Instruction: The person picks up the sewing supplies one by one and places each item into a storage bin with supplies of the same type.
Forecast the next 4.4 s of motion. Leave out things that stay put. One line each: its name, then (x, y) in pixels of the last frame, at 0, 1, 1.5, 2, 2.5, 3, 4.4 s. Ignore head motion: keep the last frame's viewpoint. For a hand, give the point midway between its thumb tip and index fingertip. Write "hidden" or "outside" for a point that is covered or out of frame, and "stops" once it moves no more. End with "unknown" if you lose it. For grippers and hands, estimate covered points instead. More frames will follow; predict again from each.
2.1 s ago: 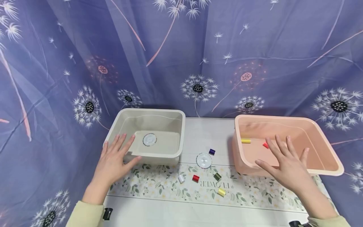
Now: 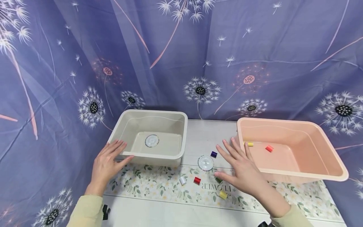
right hand: (217, 159) (207, 163) (206, 162) (207, 162) (208, 164) (208, 165) (203, 164)

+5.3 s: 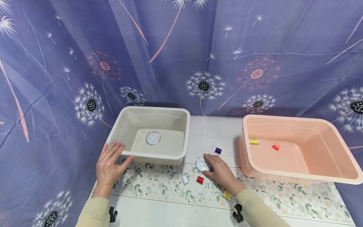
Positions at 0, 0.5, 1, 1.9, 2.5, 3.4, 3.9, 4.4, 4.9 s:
right hand: (205, 163) (204, 164) (205, 163) (204, 162) (204, 161) (205, 160) (206, 159) (206, 159) (209, 157)

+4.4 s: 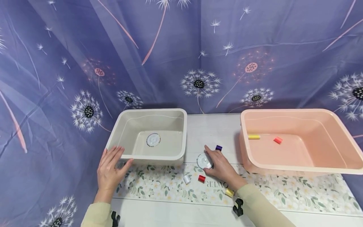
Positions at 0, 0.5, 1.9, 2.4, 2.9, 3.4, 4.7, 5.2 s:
round white pin wheel: (205, 161) (206, 160) (205, 153) (203, 148) (197, 142) (185, 134) (165, 126) (158, 129)
right hand: (206, 158) (209, 155) (211, 147) (209, 142) (203, 136) (190, 128) (165, 120) (156, 123)

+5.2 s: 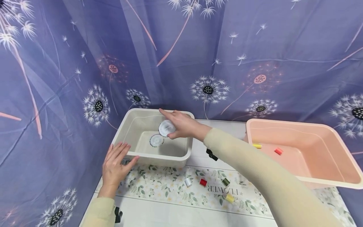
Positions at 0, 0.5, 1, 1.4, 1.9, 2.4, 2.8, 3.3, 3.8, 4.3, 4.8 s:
round white pin wheel: (167, 129) (164, 130) (162, 133) (162, 135) (170, 151) stops
left hand: (136, 151) (136, 151) (136, 151) (136, 151) (136, 151) (136, 151) (136, 152) (137, 152) (136, 152) (136, 151) (143, 146)
right hand: (166, 123) (163, 124) (161, 126) (161, 128) (162, 126) (170, 124) (178, 125) (191, 129) (209, 129) (225, 132) (241, 135)

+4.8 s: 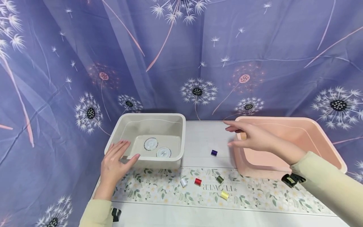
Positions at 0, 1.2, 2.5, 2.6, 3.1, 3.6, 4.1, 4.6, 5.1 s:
left hand: (136, 148) (170, 150) (200, 190) (199, 190) (192, 189) (187, 188) (188, 185) stops
right hand: (228, 132) (269, 151) (294, 164) (296, 164) (301, 167) stops

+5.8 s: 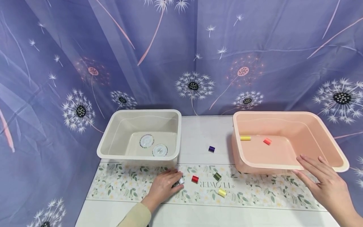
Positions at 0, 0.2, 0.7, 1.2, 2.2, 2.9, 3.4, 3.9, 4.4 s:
white thread spool: (181, 180) (181, 180) (180, 180) (180, 179) (186, 180) (200, 171) (212, 160) (231, 149) (245, 137)
left hand: (185, 180) (185, 180) (183, 180) (184, 180) (190, 180) (203, 171) (216, 161) (234, 149) (249, 137)

